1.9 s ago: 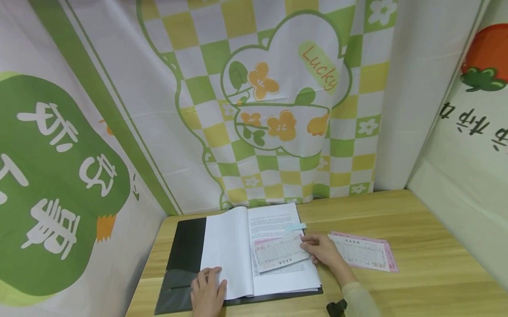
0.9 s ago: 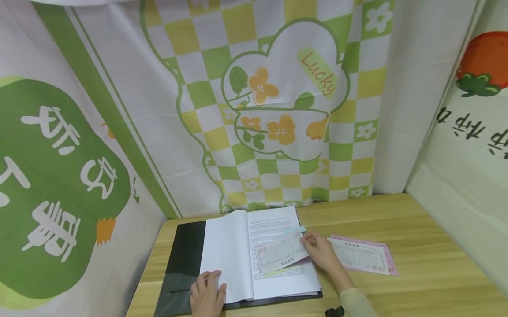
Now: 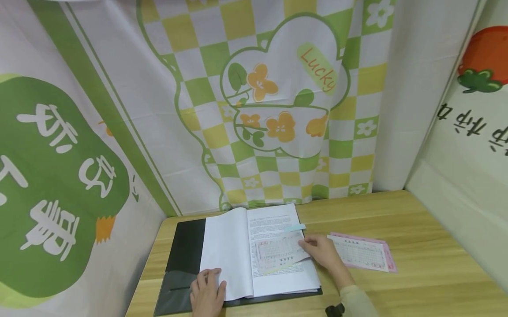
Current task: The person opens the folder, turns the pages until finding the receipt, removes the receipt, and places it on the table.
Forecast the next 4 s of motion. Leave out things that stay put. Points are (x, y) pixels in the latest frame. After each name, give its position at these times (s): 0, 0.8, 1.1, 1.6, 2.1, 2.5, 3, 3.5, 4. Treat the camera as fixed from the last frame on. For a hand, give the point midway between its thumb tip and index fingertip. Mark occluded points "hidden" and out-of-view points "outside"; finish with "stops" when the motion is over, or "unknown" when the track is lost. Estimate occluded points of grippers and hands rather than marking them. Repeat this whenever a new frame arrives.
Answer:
white paper receipt: (282, 251) (287, 245) (291, 244) (296, 245) (306, 246) (317, 244) (332, 247) (348, 248) (356, 251)
right hand: (304, 241) (309, 237) (314, 237) (319, 237) (330, 237) (342, 238) (356, 241) (374, 242) (383, 247)

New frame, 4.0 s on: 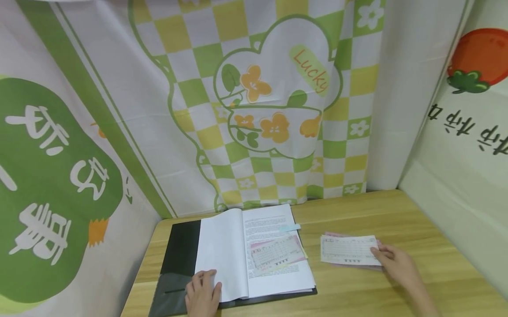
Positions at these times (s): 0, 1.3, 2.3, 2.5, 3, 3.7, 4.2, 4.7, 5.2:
right hand: (377, 245) (381, 251) (387, 250) (384, 246) (344, 241) (310, 235) (300, 236) (297, 239) (296, 242)

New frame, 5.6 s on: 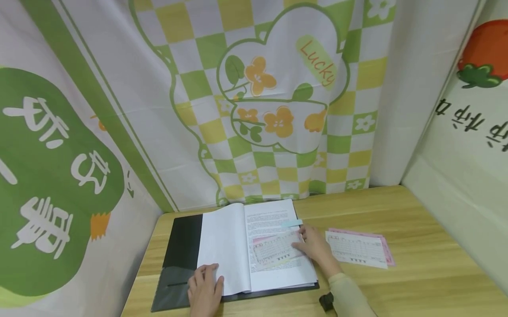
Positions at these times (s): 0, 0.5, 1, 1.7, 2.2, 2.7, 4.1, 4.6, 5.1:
white paper receipt: (279, 247) (278, 246) (278, 248) (279, 247) (282, 247) (289, 242) (337, 236) (348, 239) (356, 243)
right hand: (299, 236) (298, 233) (297, 235) (297, 238) (300, 234) (311, 231) (359, 232) (372, 236) (380, 240)

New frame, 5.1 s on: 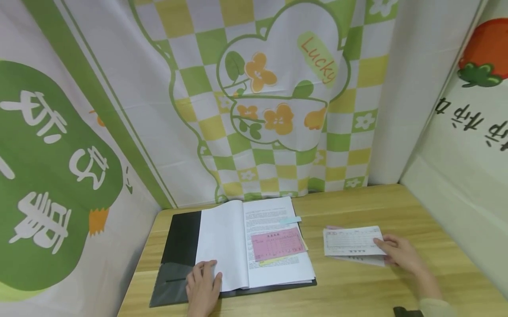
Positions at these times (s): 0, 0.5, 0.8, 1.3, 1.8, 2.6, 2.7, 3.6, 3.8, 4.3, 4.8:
right hand: (378, 238) (380, 244) (383, 244) (386, 245) (381, 243) (329, 240) (325, 240) (308, 243) (306, 243) stops

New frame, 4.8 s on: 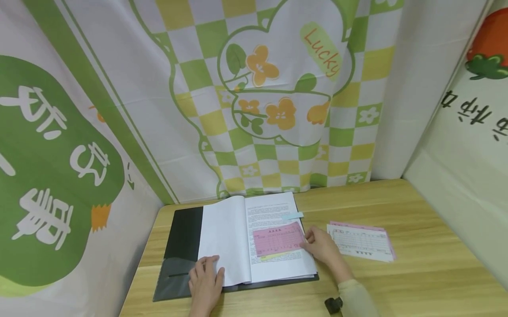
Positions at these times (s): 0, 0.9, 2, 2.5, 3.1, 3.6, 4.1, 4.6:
pink and yellow receipt slips: (279, 240) (279, 240) (299, 233) (311, 231) (345, 229) (361, 231) (366, 235) (367, 238)
right hand: (306, 239) (305, 238) (324, 234) (338, 232) (371, 235) (387, 240) (393, 245) (394, 248)

